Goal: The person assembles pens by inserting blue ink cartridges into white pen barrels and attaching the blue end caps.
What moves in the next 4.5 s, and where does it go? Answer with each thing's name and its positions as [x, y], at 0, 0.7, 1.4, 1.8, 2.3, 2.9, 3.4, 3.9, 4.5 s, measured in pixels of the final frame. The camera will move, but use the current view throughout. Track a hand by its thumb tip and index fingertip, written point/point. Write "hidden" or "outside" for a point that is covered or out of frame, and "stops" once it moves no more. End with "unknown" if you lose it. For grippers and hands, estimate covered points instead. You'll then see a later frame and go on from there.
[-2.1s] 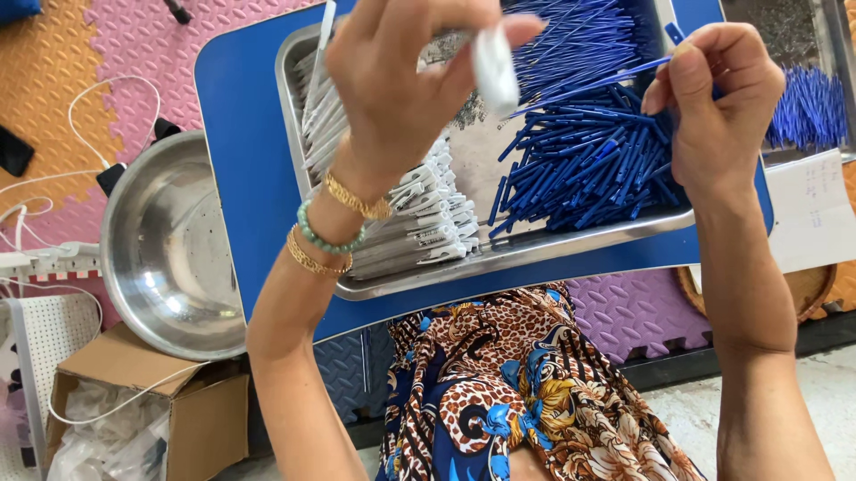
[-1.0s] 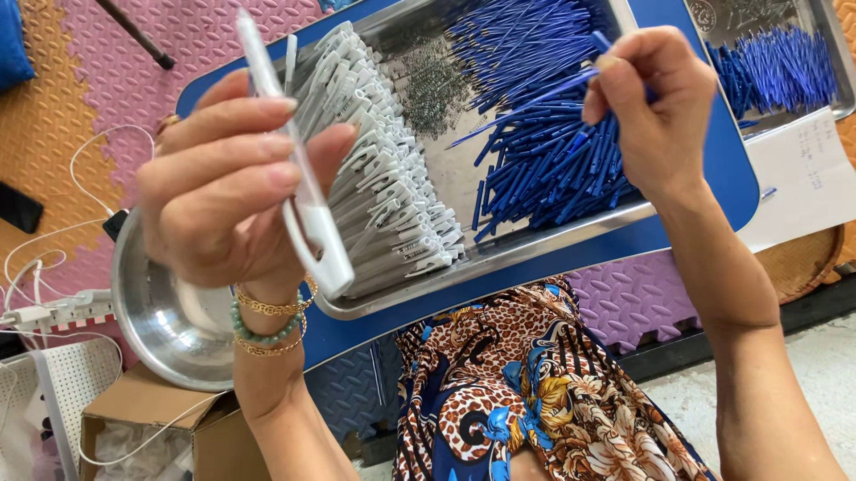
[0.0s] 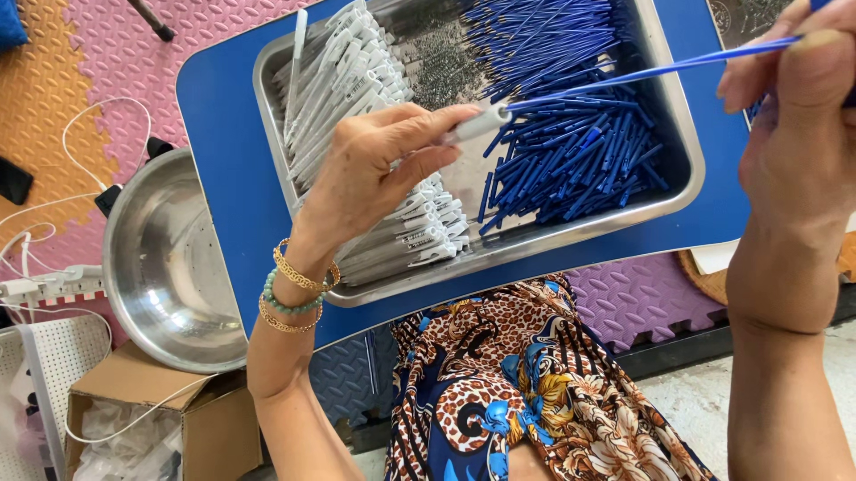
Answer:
white translucent pen barrel: [461, 131] [494, 112] [432, 134] [478, 129] [457, 135] [468, 122] [476, 98] [505, 103] [500, 97]
thin blue ink cartridge: [649, 73] [524, 123] [409, 168] [451, 147] [488, 129] hidden hidden [536, 72] [558, 111]
dark blue pen end cap: [819, 5] [552, 33] [619, 34] [515, 74] [483, 112] [505, 109] [541, 81] [563, 79] [583, 106]
left hand: [454, 154]/[472, 110] [482, 122]/[507, 92] [463, 103]/[481, 88] [474, 156]/[449, 135] [459, 145]/[449, 140] [465, 131]/[461, 120] [471, 111]/[472, 105] [478, 118]/[476, 119] [503, 117]/[510, 112]
right hand: [803, 33]/[773, 43] [565, 58]/[546, 61] [587, 38]/[564, 27] [502, 84]/[512, 87] [486, 116]/[494, 103] [508, 112]/[513, 107] [545, 89]/[556, 86] [551, 85]/[566, 106] [574, 116]/[575, 100]

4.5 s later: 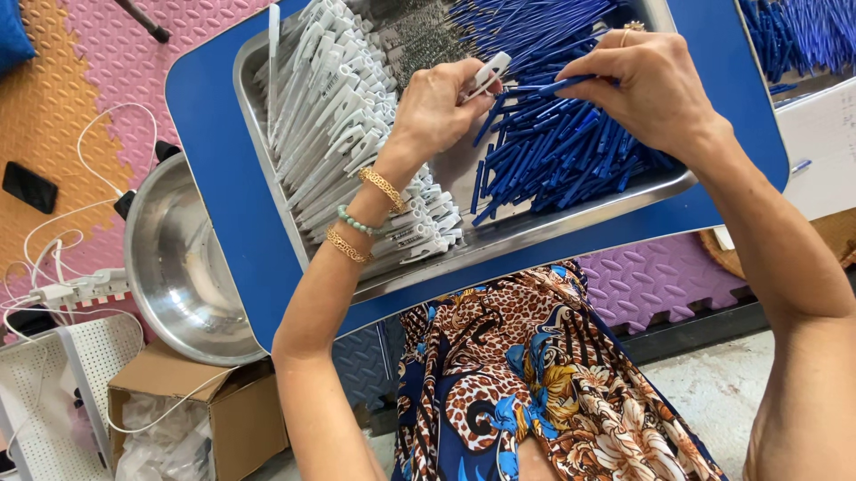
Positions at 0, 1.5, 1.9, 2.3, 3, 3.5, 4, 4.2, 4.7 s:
white translucent pen barrel: [484, 77] [518, 95] [497, 63] [499, 69] [519, 90] [513, 95] [517, 110] [489, 101] [463, 152]
thin blue ink cartridge: [546, 88] [555, 89] [576, 29] [583, 30] [596, 19] [576, 17] [556, 82] [506, 73] [461, 163]
dark blue pen end cap: [572, 81] [548, 97] outside [616, 32] outside [646, 3] [615, 47] [597, 59] [566, 66]
small metal spring: hidden hidden hidden [542, 74] [561, 47] hidden hidden hidden hidden
left hand: [489, 99]/[495, 93] [527, 121]/[529, 113] [528, 90]/[528, 79] [535, 95]/[531, 83] [542, 114]/[549, 86] [534, 116]/[534, 79] [526, 126]/[545, 98] [504, 114]/[513, 43] [492, 130]/[497, 80]
right hand: [563, 93]/[564, 75] [559, 99]/[553, 81] [660, 7]/[628, 34] [576, 30]/[555, 56] outside [607, 13]/[586, 3] [580, 59]/[561, 28] [578, 74]/[555, 37] [558, 85]/[569, 42]

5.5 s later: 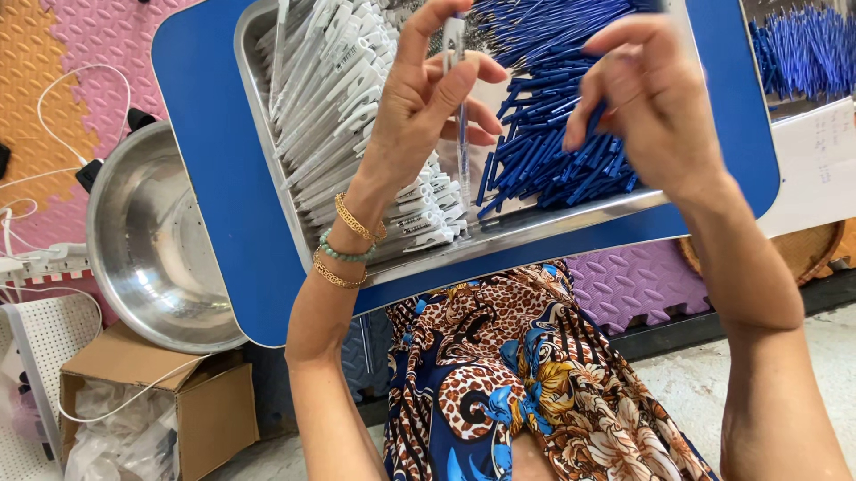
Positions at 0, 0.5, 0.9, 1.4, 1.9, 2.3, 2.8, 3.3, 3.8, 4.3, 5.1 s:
white translucent pen barrel: [459, 114] [447, 105] [441, 102] [448, 106] [452, 126] [426, 186] hidden hidden hidden hidden [475, 105]
thin blue ink cartridge: [461, 131] [450, 112] [445, 113] [451, 116] [450, 142] [479, 127] [480, 144] [500, 96] [515, 105] [528, 89] [475, 113]
dark blue pen end cap: [537, 138] [510, 170] [500, 175] [511, 173] [561, 139] [579, 135] [520, 137] hidden hidden hidden [506, 89]
left hand: [477, 72]/[467, 12] [454, 60]/outside [449, 58]/outside [452, 53]/outside [484, 75]/[477, 25] [483, 148]/[466, 162] [466, 156]/[441, 188] [454, 144]/[435, 170] [451, 137]/[446, 141] [457, 129]/[450, 150] [473, 181]/[485, 179]
right hand: [604, 64]/[588, 51] [472, 197]/[471, 174] [466, 194]/[472, 186] [473, 189]/[473, 178] [520, 154]/[516, 139] [539, 143]/[533, 134] [493, 152]/[486, 131] [494, 101]/[504, 94] [555, 104]/[537, 90] [548, 97]/[557, 89] [473, 81]/[483, 76]

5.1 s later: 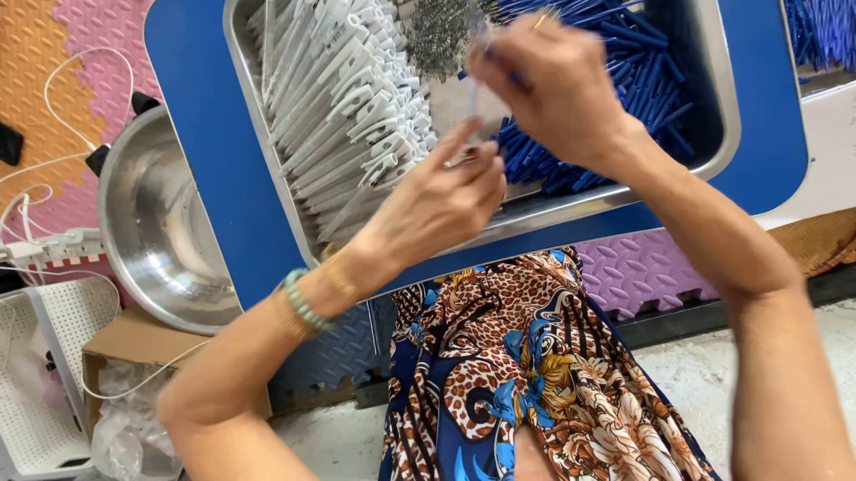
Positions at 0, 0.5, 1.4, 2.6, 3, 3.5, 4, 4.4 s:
white translucent pen barrel: [475, 87] [466, 100] [518, 71] [440, 76] [423, 80] [476, 82] [455, 88] [464, 83]
thin blue ink cartridge: [475, 96] [497, 84] [539, 60] [553, 72] [544, 76] [599, 58] [582, 69] [578, 76]
dark blue pen end cap: [508, 69] [558, 46] outside [598, 77] [588, 82] [632, 47] [615, 68] [612, 78]
small metal spring: hidden hidden hidden [547, 28] [531, 38] [589, 12] [565, 28] [564, 36]
left hand: [475, 169]/[488, 166] [397, 153]/[409, 143] [472, 155]/[466, 104] [467, 111]/[464, 83] [463, 103]/[449, 71] [470, 104]/[474, 86] [471, 132]/[459, 141] [491, 148]/[465, 139]
right hand: [472, 62]/[483, 56] [499, 81]/[493, 75] outside/[591, 28] [543, 67]/[530, 73] [528, 79]/[526, 79] [572, 36]/[576, 36] [558, 62]/[562, 61] [556, 70]/[558, 69]

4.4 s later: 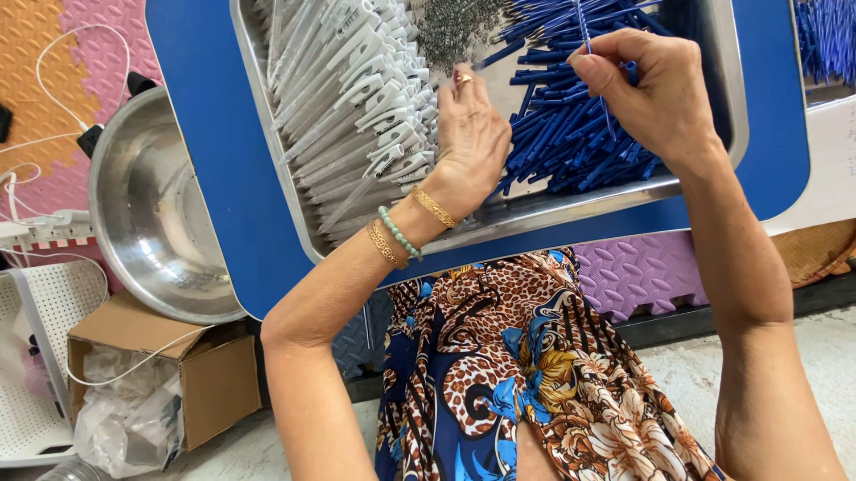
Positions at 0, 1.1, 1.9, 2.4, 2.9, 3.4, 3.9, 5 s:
white translucent pen barrel: [481, 69] [518, 97] [518, 97] [518, 97] [518, 97] [518, 97] [518, 97] [552, 95]
thin blue ink cartridge: [595, 69] [574, 102] [575, 98] [564, 121] [553, 131] [552, 126] [561, 126] [625, 93]
dark blue pen end cap: [630, 72] [607, 105] [609, 103] hidden hidden hidden hidden hidden
small metal spring: [583, 27] [560, 67] [562, 64] [534, 120] [525, 132] [525, 129] [534, 124] [603, 88]
left hand: [498, 140]/[473, 130] [461, 168]/[467, 164] [478, 140]/[489, 137] [494, 129]/[504, 115] [492, 133]/[499, 126] [473, 142]/[478, 144] [477, 136]/[495, 132] [501, 131]/[503, 117]
right hand: [574, 61]/[575, 61] [555, 100]/[557, 97] [557, 101]/[558, 94] [568, 115]/[567, 121] [587, 114]/[557, 129] [595, 108]/[565, 121] [563, 135]/[564, 122] [627, 103]/[633, 93]

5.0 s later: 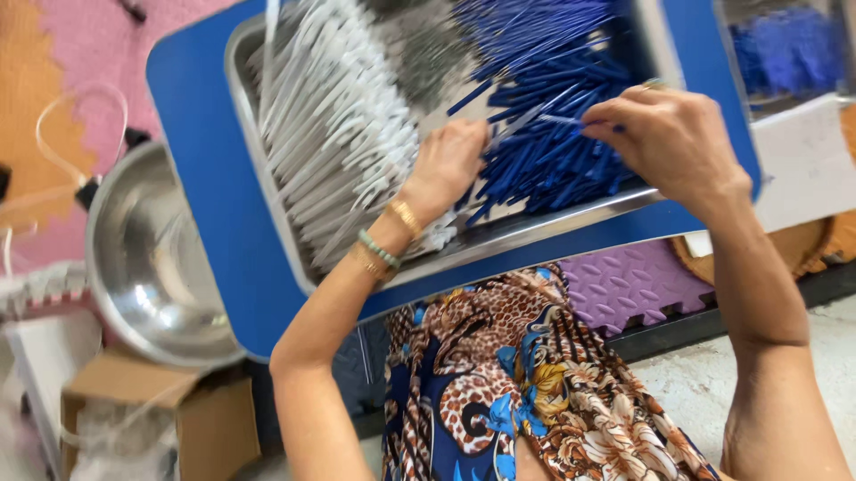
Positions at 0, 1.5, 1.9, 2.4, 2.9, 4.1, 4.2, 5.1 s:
white translucent pen barrel: [512, 128] [471, 102] [526, 169] [507, 251] [419, 172] [381, 187] [377, 184] [383, 206]
thin blue ink cartridge: [578, 122] [534, 125] [542, 149] hidden hidden hidden hidden hidden
dark blue pen end cap: hidden hidden hidden hidden hidden [453, 118] [457, 120] [446, 168]
left hand: [475, 162]/[474, 150] [483, 101]/[414, 42] [407, 206]/[453, 141] [474, 258]/[502, 245] [430, 173]/[452, 133] [403, 192]/[414, 148] [408, 194]/[412, 151] [405, 204]/[420, 176]
right hand: [581, 130]/[585, 121] [554, 127]/[549, 121] [588, 130]/[569, 129] [551, 220]/[531, 214] unknown

